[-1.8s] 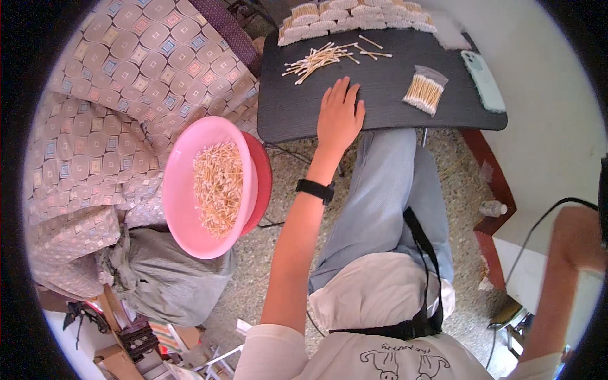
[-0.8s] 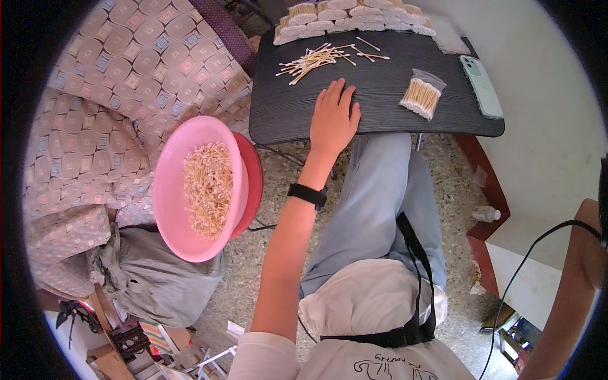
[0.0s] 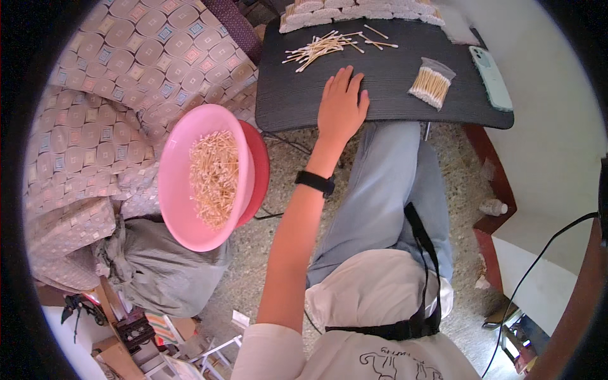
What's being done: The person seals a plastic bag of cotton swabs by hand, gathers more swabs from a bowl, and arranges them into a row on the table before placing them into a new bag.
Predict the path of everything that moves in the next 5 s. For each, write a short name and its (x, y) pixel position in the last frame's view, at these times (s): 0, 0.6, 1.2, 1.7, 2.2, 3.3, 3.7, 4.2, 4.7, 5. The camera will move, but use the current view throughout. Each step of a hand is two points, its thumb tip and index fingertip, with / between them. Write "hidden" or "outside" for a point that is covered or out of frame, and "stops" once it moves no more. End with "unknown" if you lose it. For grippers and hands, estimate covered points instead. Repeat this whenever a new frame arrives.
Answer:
bunch of loose cotton swabs: (322, 47) (322, 47) (322, 47) (322, 47) (322, 47) (322, 47) (322, 47) (322, 47) (320, 54) (335, 56)
left hand: (365, 91)/(359, 74) (364, 91)/(359, 74) (364, 91)/(360, 73) (363, 93)/(358, 76) (363, 93)/(358, 77) (360, 93)/(355, 76) (364, 95)/(358, 77) (367, 96)/(362, 77) (344, 75)/(327, 52) (346, 76)/(336, 56)
right hand: (526, 80)/(514, 54) (532, 81)/(517, 53) (530, 83)/(512, 54) (527, 57)/(508, 20) (424, 99)/(420, 74) outside (378, 104)/(367, 82) (346, 62)/(346, 37) (362, 63)/(360, 59) (363, 78)/(360, 57)

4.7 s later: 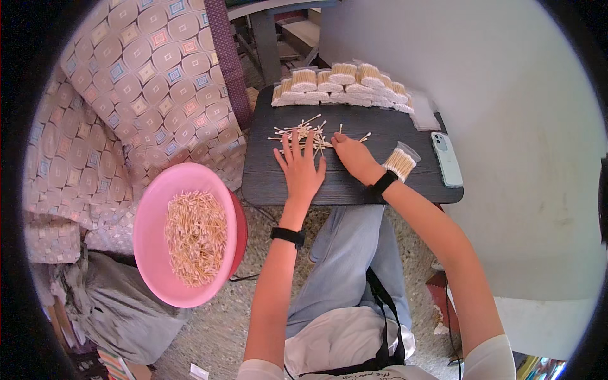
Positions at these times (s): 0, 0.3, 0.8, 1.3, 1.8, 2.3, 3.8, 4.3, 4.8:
bunch of loose cotton swabs: (306, 137) (318, 141) (332, 145) (340, 152) (339, 156) (339, 154) (338, 158) (338, 157) (334, 161)
left hand: (322, 157)/(311, 134) (323, 157)/(316, 137) (328, 163)/(329, 146) (333, 166)/(337, 154) (333, 163)/(335, 150) (331, 153)/(327, 138) (332, 147)/(323, 133) (320, 139)/(309, 134) (322, 140)/(319, 129)
right hand: (338, 147)/(336, 142) (338, 161)/(338, 142) (335, 183)/(338, 147) (339, 169)/(348, 144) (336, 169)/(340, 152) (343, 166)/(344, 157) (344, 165)/(342, 152) (344, 168)/(339, 151) (344, 170)/(336, 155)

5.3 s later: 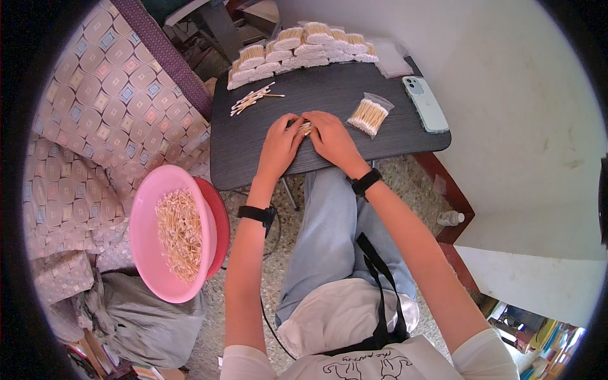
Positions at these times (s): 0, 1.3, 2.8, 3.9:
left hand: (302, 132)/(302, 119) (292, 118)/(289, 117) (311, 135)/(294, 111) (297, 141)/(289, 117)

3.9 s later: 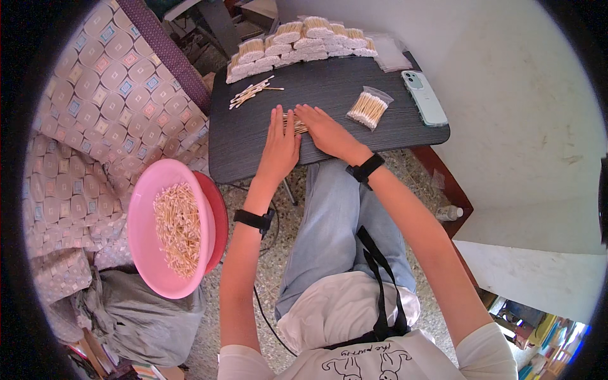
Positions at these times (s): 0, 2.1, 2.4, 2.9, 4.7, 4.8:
left hand: (297, 134)/(289, 110) (297, 138)/(296, 114) (294, 134)/(293, 116) (296, 132)/(294, 129) (298, 138)/(303, 121) (294, 132)/(301, 115)
right hand: (311, 130)/(295, 111) (310, 133)/(302, 111) (312, 131)/(300, 114) (308, 130)/(307, 125) (318, 132)/(309, 118) (315, 128)/(307, 115)

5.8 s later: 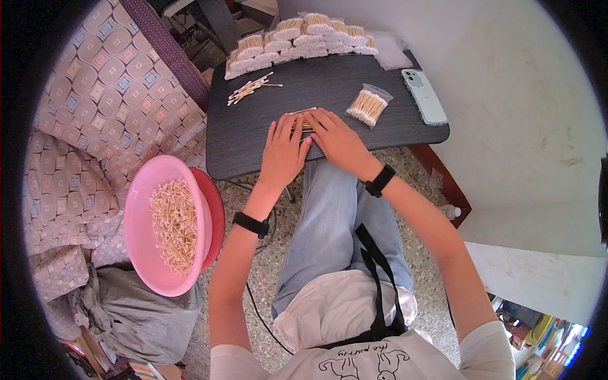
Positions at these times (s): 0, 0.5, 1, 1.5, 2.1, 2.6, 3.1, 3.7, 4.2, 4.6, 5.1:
left hand: (308, 139)/(300, 116) (299, 119)/(298, 105) (293, 112)/(297, 101) (301, 139)/(295, 115) (301, 146)/(295, 122) (293, 120)/(293, 111) (289, 120)/(293, 112) (286, 119)/(290, 112) (301, 135)/(296, 117) (280, 120)/(278, 106) (278, 124)/(274, 106)
right hand: (313, 137)/(309, 115) (307, 123)/(305, 100) (313, 120)/(306, 98) (306, 137)/(305, 112) (310, 145)/(307, 121) (311, 125)/(305, 112) (313, 127)/(306, 114) (313, 127)/(307, 114) (313, 129)/(307, 117) (313, 120)/(306, 107) (315, 118)/(307, 102)

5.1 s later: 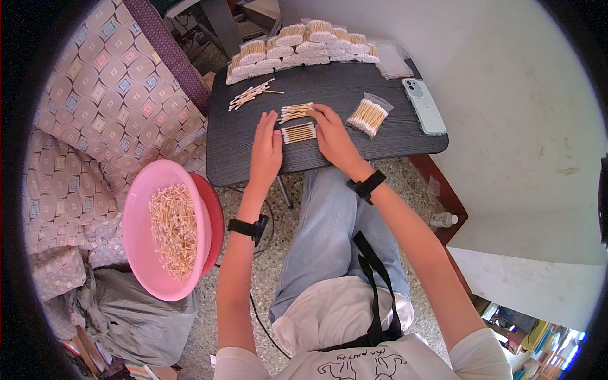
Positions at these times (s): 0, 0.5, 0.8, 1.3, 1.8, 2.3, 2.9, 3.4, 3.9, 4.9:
left hand: (281, 130)/(276, 112) (297, 136)/(292, 119) (292, 136)/(292, 124) (296, 132)/(295, 123) (299, 133)/(294, 123) (299, 133)/(294, 123) (299, 133)/(295, 123) (299, 134)/(294, 121) (297, 132)/(293, 115) (299, 129)/(295, 116)
right hand: (317, 125)/(310, 109) (304, 133)/(305, 114) (308, 135)/(306, 117) (316, 124)/(309, 115) (311, 120)/(311, 115) (312, 119)/(316, 117) (316, 109)/(320, 108) (318, 107)/(319, 105) (317, 117)/(317, 114) (315, 125)/(305, 116)

